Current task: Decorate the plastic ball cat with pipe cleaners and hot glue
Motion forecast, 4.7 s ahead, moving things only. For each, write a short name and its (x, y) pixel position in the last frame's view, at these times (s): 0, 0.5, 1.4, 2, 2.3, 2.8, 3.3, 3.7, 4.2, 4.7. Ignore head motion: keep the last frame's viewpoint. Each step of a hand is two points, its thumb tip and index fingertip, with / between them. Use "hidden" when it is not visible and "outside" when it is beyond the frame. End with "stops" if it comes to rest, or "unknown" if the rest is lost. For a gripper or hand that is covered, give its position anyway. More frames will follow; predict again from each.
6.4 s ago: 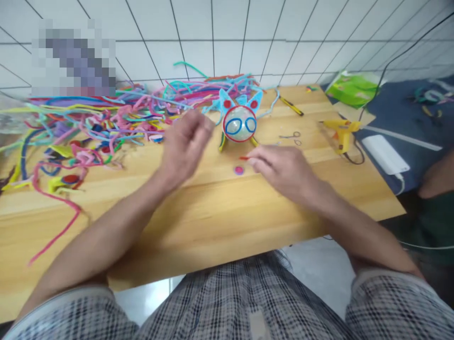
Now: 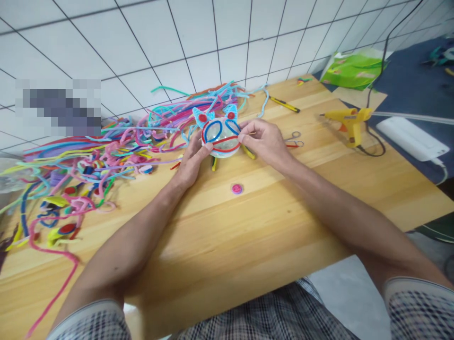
red pipe cleaner: (233, 137) (232, 135) (234, 133) (239, 145) (240, 145) (239, 146) (240, 144) (239, 145) (240, 143) (251, 140)
plastic ball cat with blue ears: (220, 133) (220, 132) (220, 131) (226, 137) stops
left hand: (212, 145)/(212, 127) (208, 142)/(212, 126) (207, 141)/(211, 128) (222, 153)/(220, 131) (223, 154)/(221, 133) (223, 153)/(221, 133) (223, 153)/(221, 133) (226, 155)/(224, 136) (225, 154)/(222, 132) (224, 154)/(220, 131)
right hand: (234, 137)/(240, 139) (232, 134)/(240, 139) (232, 134)/(240, 135) (240, 144)/(248, 139) (240, 144)/(250, 138) (241, 144)/(250, 138) (242, 143)/(251, 138) (241, 144)/(251, 139) (243, 143)/(251, 137) (250, 142)/(257, 134)

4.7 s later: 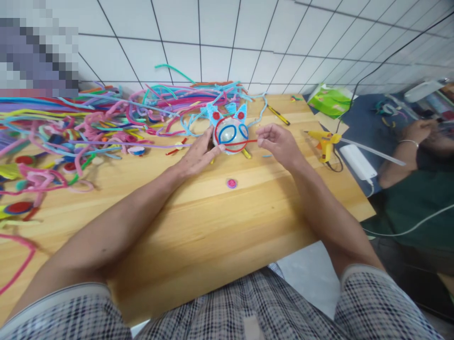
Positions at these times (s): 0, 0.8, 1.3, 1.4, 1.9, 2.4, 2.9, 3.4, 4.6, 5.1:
red pipe cleaner: (253, 141) (255, 185) stops
yellow hot glue gun: (325, 142) (325, 142) (325, 139) (325, 139) (293, 141) (264, 163) (258, 171) (251, 172) stops
left hand: (225, 150)/(222, 126) (232, 158)/(224, 128) (234, 158)/(224, 129) (234, 158)/(224, 130) (233, 161)/(223, 121) (238, 157)/(221, 122) stops
right hand: (251, 143)/(257, 136) (310, 156)/(316, 156) unknown

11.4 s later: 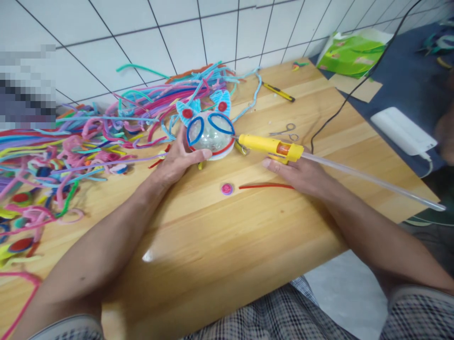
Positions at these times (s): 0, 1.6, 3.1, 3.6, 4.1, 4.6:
red pipe cleaner: (284, 185) (284, 185) (284, 185) (284, 185) (284, 185) (261, 180)
yellow hot glue gun: (273, 147) hidden (274, 148) (330, 102) (329, 102) (321, 106)

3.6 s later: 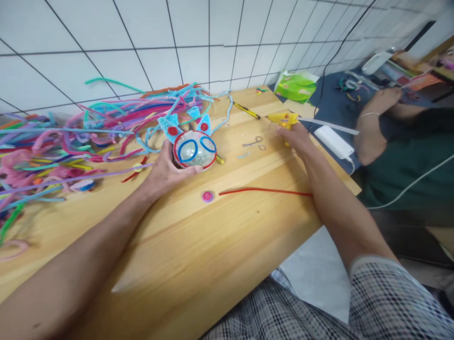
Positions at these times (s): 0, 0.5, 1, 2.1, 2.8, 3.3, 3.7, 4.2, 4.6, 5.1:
red pipe cleaner: (266, 190) (266, 190) (241, 183) (213, 160) (214, 160) (215, 159) (215, 158) (224, 156) stops
left hand: (202, 170)/(186, 146) (206, 169)/(186, 144) (205, 166)/(184, 141) (212, 165)/(190, 140) (211, 166)/(190, 139) (208, 167)/(192, 136) (198, 162)/(192, 135) stops
right hand: (276, 124)/(278, 126) (281, 136)/(288, 136) (237, 184)/(241, 185) (202, 158)/(207, 161) (202, 158)/(208, 162) (204, 157)/(209, 161) (200, 157)/(209, 159) (212, 153)/(217, 154) stops

